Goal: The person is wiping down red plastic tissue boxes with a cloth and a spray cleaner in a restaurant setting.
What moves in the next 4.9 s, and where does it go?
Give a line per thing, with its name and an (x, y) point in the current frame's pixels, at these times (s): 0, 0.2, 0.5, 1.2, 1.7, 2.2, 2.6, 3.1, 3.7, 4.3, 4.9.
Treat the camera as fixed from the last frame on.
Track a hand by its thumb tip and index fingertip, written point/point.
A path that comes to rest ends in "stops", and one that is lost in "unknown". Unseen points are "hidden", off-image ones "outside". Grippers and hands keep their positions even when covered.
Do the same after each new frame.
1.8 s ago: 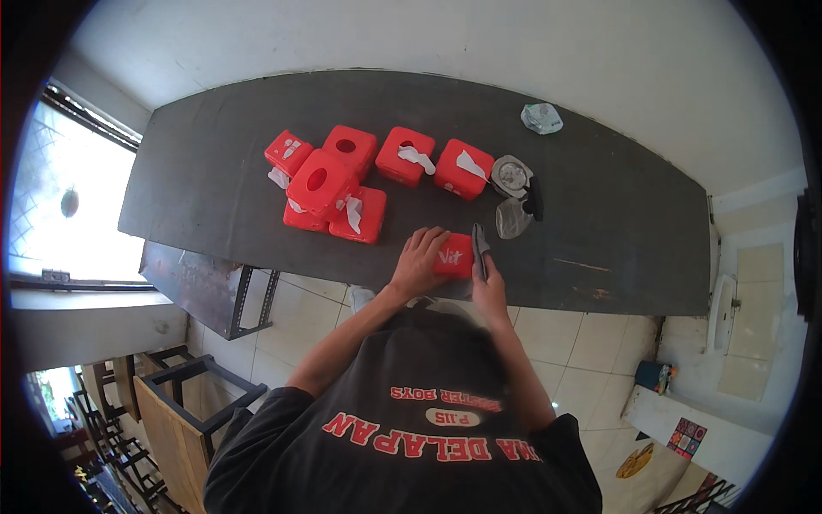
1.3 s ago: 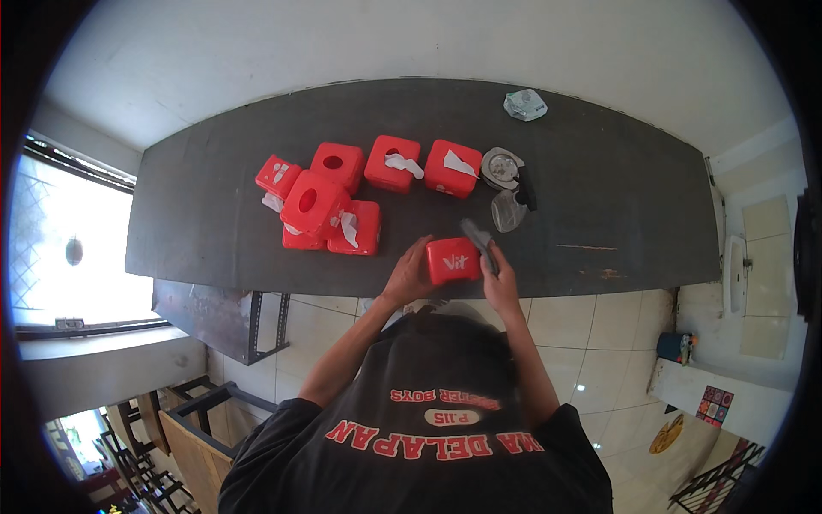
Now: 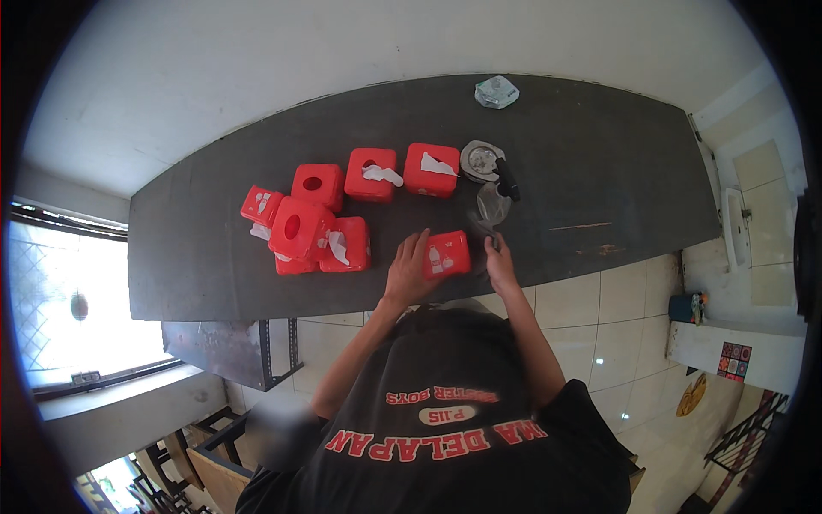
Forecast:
grey cloth: (488, 235) (473, 236) (470, 255) (451, 236) (470, 256) (460, 245) (488, 264) (457, 236) (448, 230) (499, 233) (456, 250)
left hand: (447, 275)/(426, 229) (444, 276)/(423, 230) (435, 276)/(409, 232) (437, 268)/(417, 224) (442, 269)/(435, 225) (445, 264)/(441, 227) (452, 273)/(440, 222) (439, 273)/(420, 229) (441, 274)/(423, 232) (443, 271)/(425, 229) (442, 269)/(435, 226)
right hand: (485, 234)/(489, 229) (469, 242)/(479, 236) (476, 242)/(482, 234) (445, 251)/(448, 221) (474, 263)/(479, 247) (462, 276)/(452, 250) (495, 274)/(495, 260) (460, 273)/(446, 251) (454, 259)/(440, 239) (505, 239)/(507, 230) (455, 258)/(460, 248)

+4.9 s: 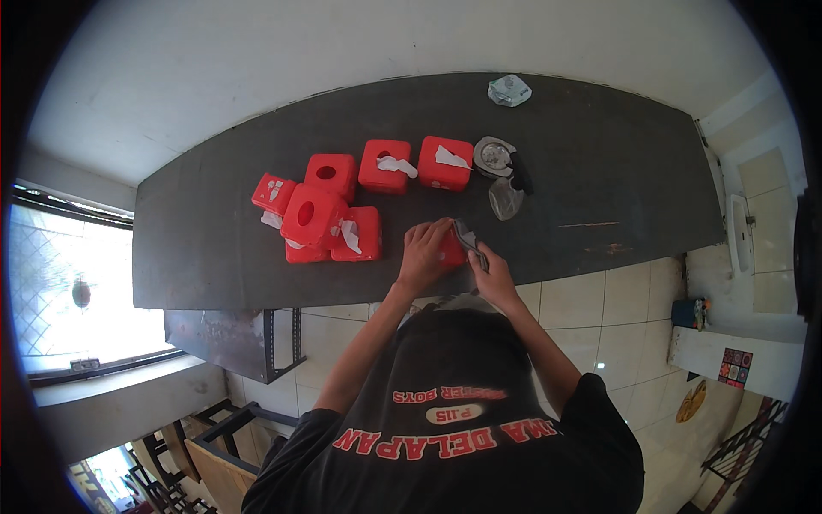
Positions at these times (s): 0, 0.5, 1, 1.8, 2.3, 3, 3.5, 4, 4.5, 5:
grey cloth: (469, 243) (490, 244) (483, 252) (489, 246) (474, 231) (478, 235) (475, 239) (458, 222) (507, 230) (461, 222)
left hand: (454, 262)/(449, 219) (441, 273)/(422, 223) (439, 269)/(420, 225) (445, 268)/(429, 225) (447, 260)/(437, 216) (453, 260)/(436, 211) (445, 261)/(427, 215) (454, 257)/(429, 217) (455, 263)/(431, 221) (439, 255)/(426, 213)
right hand: (469, 251)/(473, 242) (492, 235)/(497, 230) (483, 238)/(490, 228) (498, 252)/(499, 240) (476, 232)/(484, 225) (482, 241)/(484, 233) (475, 238)/(481, 230) (463, 246)/(457, 237) (519, 230)/(514, 223) (461, 232)/(460, 219)

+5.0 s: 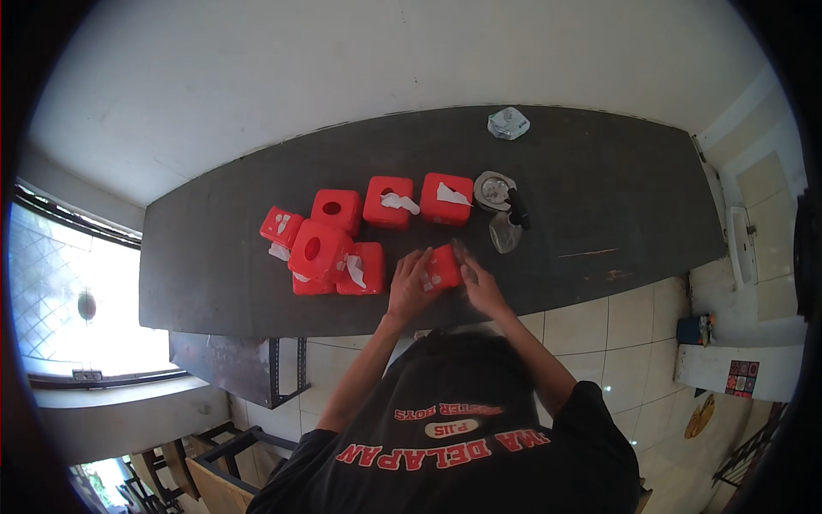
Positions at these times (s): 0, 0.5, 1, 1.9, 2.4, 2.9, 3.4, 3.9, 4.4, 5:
grey cloth: (461, 256) (496, 261) (461, 274) (484, 280) (479, 281) (449, 256) (426, 262) (459, 249) (464, 299) (463, 253)
left hand: (440, 289)/(428, 248) (455, 295)/(451, 249) (443, 292)/(425, 253) (444, 286)/(412, 250) (434, 285)/(404, 248) (432, 290)/(410, 256) (428, 290)/(411, 256) (437, 289)/(414, 252) (435, 286)/(413, 251) (438, 298)/(420, 278)
right hand: (461, 266)/(461, 253) (500, 263)/(503, 258) (464, 305)/(451, 292) (485, 273)/(489, 265) (483, 277)/(485, 267) (443, 280)/(437, 265) (424, 295)/(413, 283) (466, 257)/(466, 248) (475, 306)/(469, 296) (469, 258)/(468, 248)

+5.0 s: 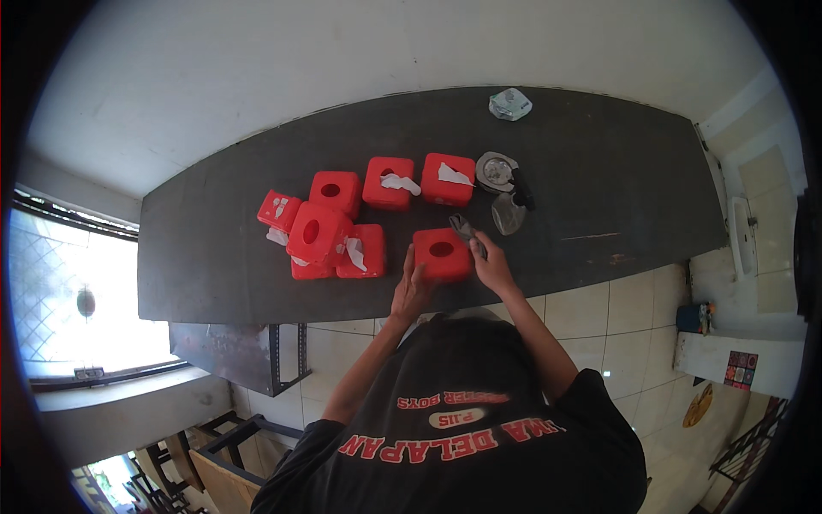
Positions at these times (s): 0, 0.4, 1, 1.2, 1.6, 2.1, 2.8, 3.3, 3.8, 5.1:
red plastic tissue box: (442, 254) (444, 260) (444, 258) (445, 258) (446, 253) (446, 257) (452, 260) (454, 258) (479, 262) (568, 232)
grey cloth: (466, 234) (464, 240) (475, 266) (464, 224) (437, 256) (497, 258) (484, 279) (480, 297) (492, 299) (471, 283)
left hand: (441, 280)/(422, 259) (446, 286)/(421, 252) (448, 288)/(408, 235) (446, 289)/(404, 234) (443, 283)/(403, 234) (447, 285)/(409, 234) (448, 287)/(423, 235) (425, 267)/(420, 261) (455, 271)/(447, 262) (409, 264)/(407, 251)
right hand: (472, 239)/(471, 229) (469, 256)/(462, 244) (484, 267)/(479, 257) (467, 237)/(466, 226) (443, 282)/(433, 275) (500, 254)/(499, 246) (497, 281)/(493, 272) (477, 275)/(484, 260) (496, 275)/(498, 273) (475, 259)/(473, 250)

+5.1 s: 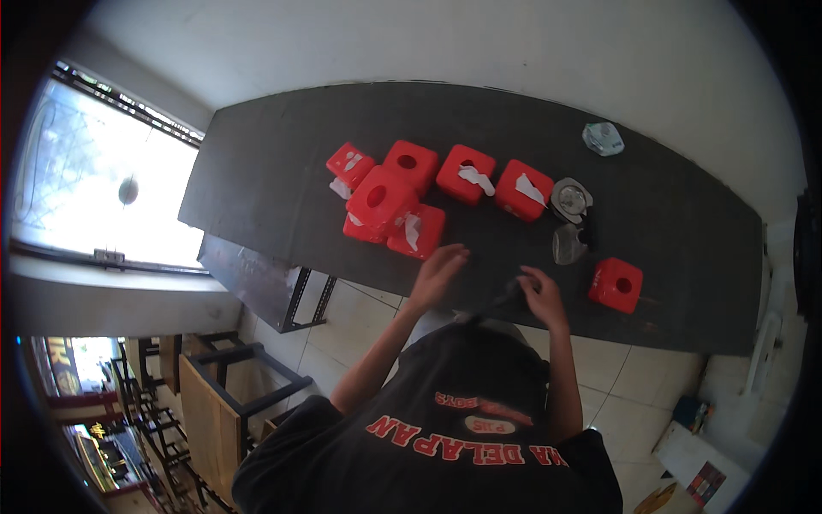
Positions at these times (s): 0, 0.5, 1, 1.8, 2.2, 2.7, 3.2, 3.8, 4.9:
grey cloth: (509, 298) (417, 223) (499, 278) (552, 265) (500, 249) (499, 246) (555, 249) (520, 304) (545, 270)
red plastic tissue box: (380, 199) (387, 201) (463, 224) (497, 263) (489, 260) (494, 262) stops
left hand: (458, 260)/(461, 246) (364, 232)/(363, 226) (435, 244)/(424, 223) (479, 276)/(460, 233) (483, 277)/(471, 235) (484, 274)/(476, 250) (492, 281)/(483, 231) (489, 285)/(489, 233) (488, 292)/(484, 239)
right hand: (521, 278)/(522, 268) (418, 200)/(425, 182) (495, 249)/(497, 232) (553, 258)/(554, 253) (500, 264)/(505, 236) (501, 265)/(494, 247) (541, 266)/(546, 254) (518, 319)/(515, 298) (538, 280)/(538, 267)

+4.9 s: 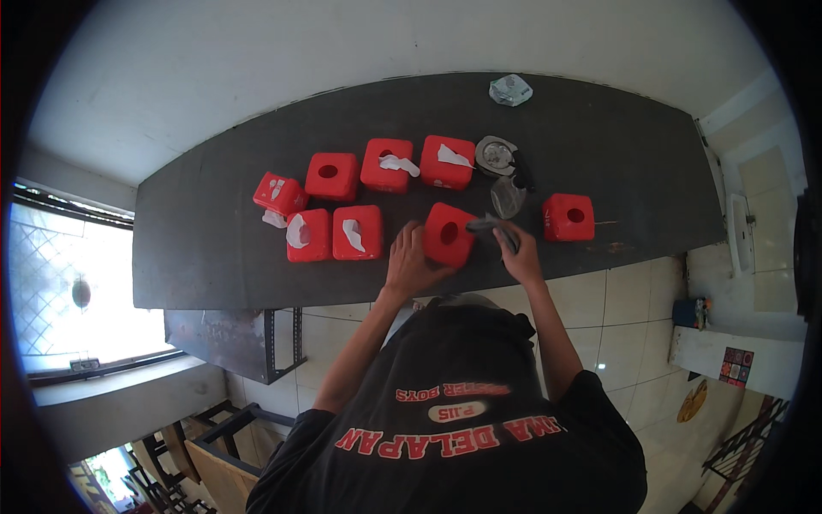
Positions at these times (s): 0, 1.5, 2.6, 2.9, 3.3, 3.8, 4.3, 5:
grey cloth: (495, 227) (449, 253) (504, 209) (473, 225) (483, 262) (479, 222) (473, 221) (477, 211)
left hand: (447, 268)/(426, 218) (435, 259)/(413, 216) (440, 265)/(430, 218) (439, 263)/(437, 214) (441, 260)/(431, 213) (436, 258)/(430, 215) (440, 256)/(431, 209) (439, 248)/(431, 201)
right hand: (491, 239)/(487, 226) (462, 273)/(443, 250) (498, 215)/(497, 213) (467, 228)/(468, 223) (484, 250)/(484, 249) (474, 221)/(471, 217) (468, 222)/(467, 216) (476, 221)/(480, 205)

